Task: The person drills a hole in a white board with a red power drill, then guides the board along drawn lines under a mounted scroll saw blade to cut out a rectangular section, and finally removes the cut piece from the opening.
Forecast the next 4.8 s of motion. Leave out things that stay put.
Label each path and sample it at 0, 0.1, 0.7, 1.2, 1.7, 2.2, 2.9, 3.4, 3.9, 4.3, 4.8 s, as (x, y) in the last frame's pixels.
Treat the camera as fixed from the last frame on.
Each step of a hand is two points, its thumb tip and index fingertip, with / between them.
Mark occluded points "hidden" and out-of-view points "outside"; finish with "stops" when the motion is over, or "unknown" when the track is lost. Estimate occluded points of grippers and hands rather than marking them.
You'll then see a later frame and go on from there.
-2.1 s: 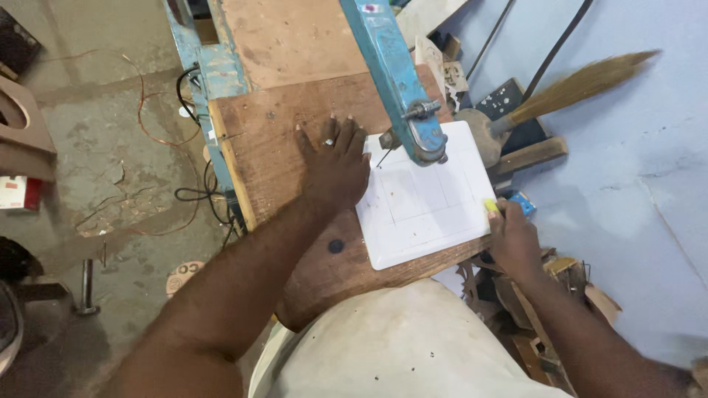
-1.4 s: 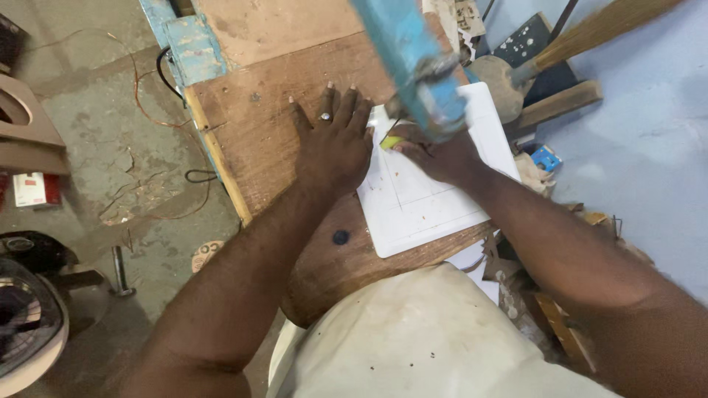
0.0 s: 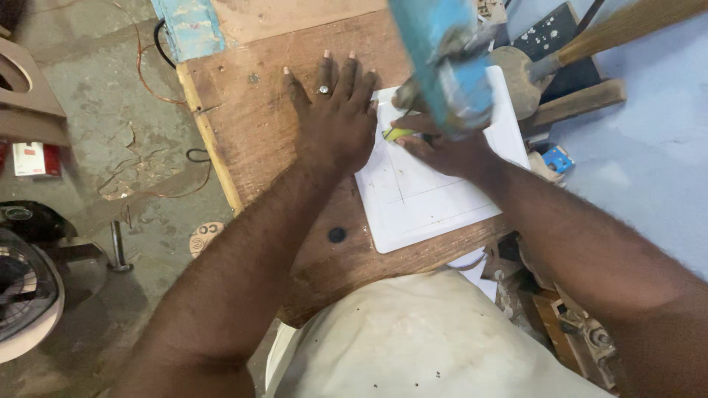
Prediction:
white plastic board: (440, 166) (440, 165) (442, 155) (439, 152) (437, 148) (436, 143) (432, 135) (432, 130) (429, 123) (428, 122) (427, 116)
left hand: (372, 103)/(368, 70) (371, 103)/(366, 71) (367, 101)/(361, 67) (366, 95)/(359, 61) (363, 93)/(357, 57) (360, 87)/(353, 53) (359, 80)/(350, 45) (356, 76)/(347, 40) (353, 64)/(343, 30) (351, 61)/(339, 28) (353, 54)/(341, 21)
right hand: (402, 143)/(398, 124) (401, 142)/(396, 124) (398, 143)/(392, 123) (398, 141)/(392, 112) (398, 143)/(390, 90) (397, 146)/(384, 97) (399, 145)/(381, 94) (402, 144)/(380, 98) (408, 92)/(378, 98) (407, 100)/(379, 92) (408, 137)/(402, 119)

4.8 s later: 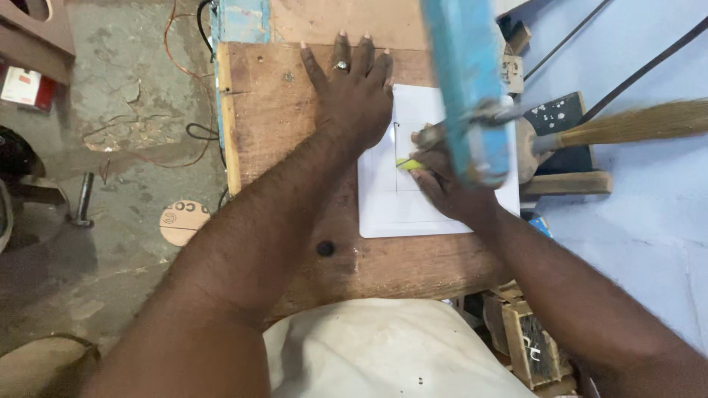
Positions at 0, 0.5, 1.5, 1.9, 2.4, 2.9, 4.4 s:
white plastic board: (438, 163) (436, 156) (436, 147) (435, 149) (437, 170) (440, 165) (444, 157)
small yellow piece: (408, 165) (409, 165) (410, 164) (408, 167) (403, 173) (406, 160) (407, 141)
left hand: (386, 87)/(382, 53) (386, 81)/(382, 48) (386, 65)/(382, 34) (382, 64)/(377, 34) (384, 94)/(380, 61) (383, 96)/(379, 61) (378, 86)/(373, 53)
right hand: (415, 177)/(414, 159) (412, 177)/(419, 140) (412, 178)/(413, 135) (415, 182)/(409, 131) (412, 184)/(412, 145) (418, 175)/(415, 135) (480, 152)/(413, 128)

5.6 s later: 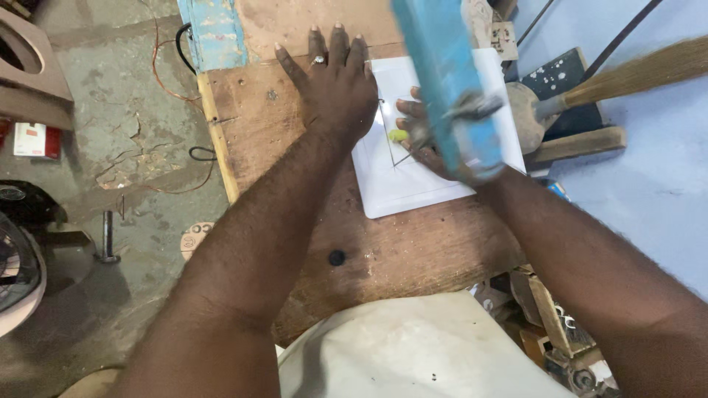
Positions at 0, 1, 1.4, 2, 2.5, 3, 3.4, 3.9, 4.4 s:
white plastic board: (434, 133) (446, 146) (436, 212) (431, 228) (431, 226) (430, 222) (433, 220) (433, 217) (429, 207)
small yellow piece: (397, 136) (472, 198) (501, 223) (428, 177) (405, 162) (409, 157) (409, 159) (406, 159) (411, 155)
left hand: (364, 73)/(353, 39) (376, 170)/(371, 128) (375, 140)/(373, 109) (377, 159)/(375, 122) (378, 153)/(377, 120) (377, 149)/(374, 116) (373, 147)/(371, 114) (374, 141)/(372, 108) (375, 131)/(372, 99)
right hand: (451, 101)/(402, 107) (482, 97)/(484, 76) (503, 234)/(512, 213) (436, 190)/(433, 172) (410, 173)/(409, 152) (410, 171)/(411, 141) (409, 169)/(408, 139) (407, 170)/(404, 149) (410, 166)/(405, 147)

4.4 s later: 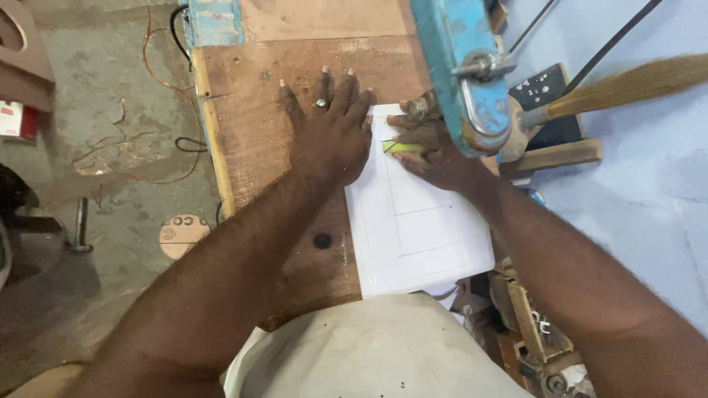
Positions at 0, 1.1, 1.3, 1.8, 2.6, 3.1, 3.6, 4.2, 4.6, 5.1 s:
white plastic board: (415, 198) (413, 194) (413, 192) (414, 191) (414, 188) (415, 185) (415, 180) (411, 168) (399, 180) (361, 191)
small yellow piece: (399, 147) (402, 148) (402, 149) (403, 151) (400, 156) (394, 136) (394, 117) (394, 95) (413, 144) (439, 212)
left hand: (366, 120)/(364, 89) (364, 107)/(362, 78) (365, 106)/(363, 75) (367, 102)/(363, 71) (365, 101)/(363, 69) (367, 98)/(364, 65) (367, 97)/(364, 64) (378, 171)/(353, 125) (366, 154)/(363, 113) (370, 123)/(363, 93)
right hand: (398, 158)/(394, 139) (397, 159)/(392, 141) (397, 161)/(391, 140) (399, 161)/(394, 146) (401, 168)/(391, 148) (397, 149)/(390, 118) (400, 132)/(403, 93) (404, 107)/(403, 72) (439, 130)/(448, 114) (441, 222)/(447, 202)

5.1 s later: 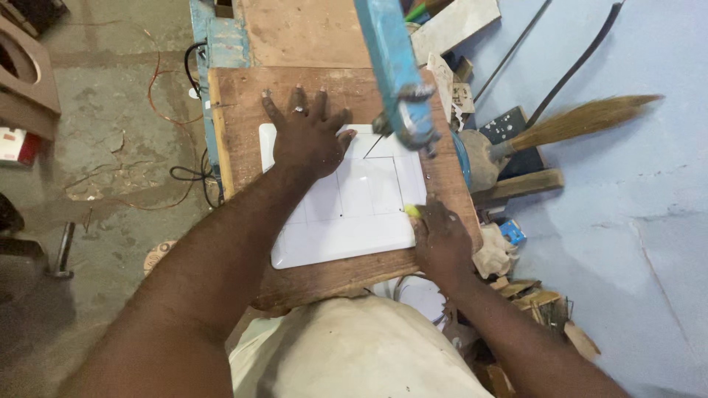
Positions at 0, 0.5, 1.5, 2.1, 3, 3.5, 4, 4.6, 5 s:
white plastic board: (344, 193) (345, 199) (343, 202) (346, 195) (343, 189) (342, 181) (342, 180) stops
small yellow piece: (412, 211) (372, 163) stops
left hand: (351, 135)/(346, 113) (350, 137)/(347, 116) (349, 142)/(341, 117) (347, 273)/(327, 186) (349, 263)/(331, 176) (349, 258)/(333, 168) (347, 255)/(333, 167) (345, 253)/(333, 164) (348, 249)/(334, 159)
right hand: (413, 220)/(418, 202) (378, 172)/(374, 156) (374, 176)/(371, 162) (375, 173)/(370, 156) (373, 177)/(368, 158) (374, 168)/(375, 141) (376, 174)/(373, 147) (378, 175)/(371, 146) (375, 177)/(371, 141)

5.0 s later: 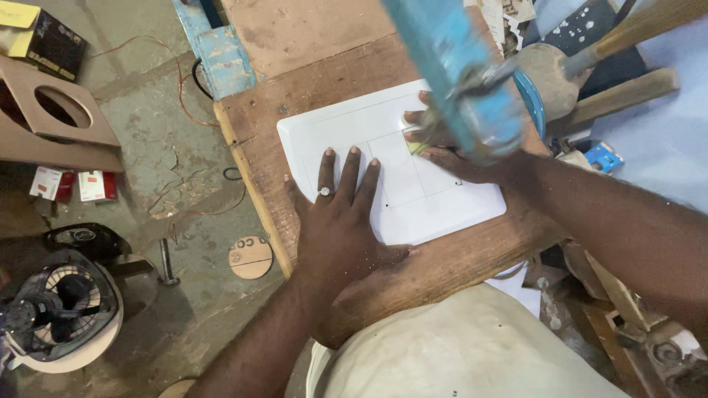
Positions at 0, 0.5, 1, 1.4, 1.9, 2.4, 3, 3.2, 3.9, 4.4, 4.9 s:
white plastic board: (389, 171) (389, 168) (389, 166) (389, 165) (386, 162) (383, 161) (382, 159) (383, 158) (381, 155) stops
small yellow piece: (415, 147) (415, 146) (415, 147) (416, 147) (412, 139) (413, 134) (411, 131) (411, 131) (412, 127) stops
left hand: (412, 259)/(374, 160) (409, 256)/(372, 157) (412, 252)/(371, 155) (408, 252)/(372, 154) (407, 251)/(371, 152) (405, 249)/(373, 148) (406, 246)/(373, 146) (404, 247)/(373, 145) (404, 246)/(372, 144) (404, 245)/(372, 142) (403, 242)/(374, 138)
right hand: (426, 159)/(413, 118) (426, 156)/(410, 125) (428, 154)/(411, 112) (427, 156)/(410, 106) (427, 149)/(406, 109) (433, 134)/(414, 93) (421, 143)/(410, 105) (421, 143)/(407, 110) (430, 129)/(411, 98) (431, 128)/(417, 88) (422, 132)/(413, 92)

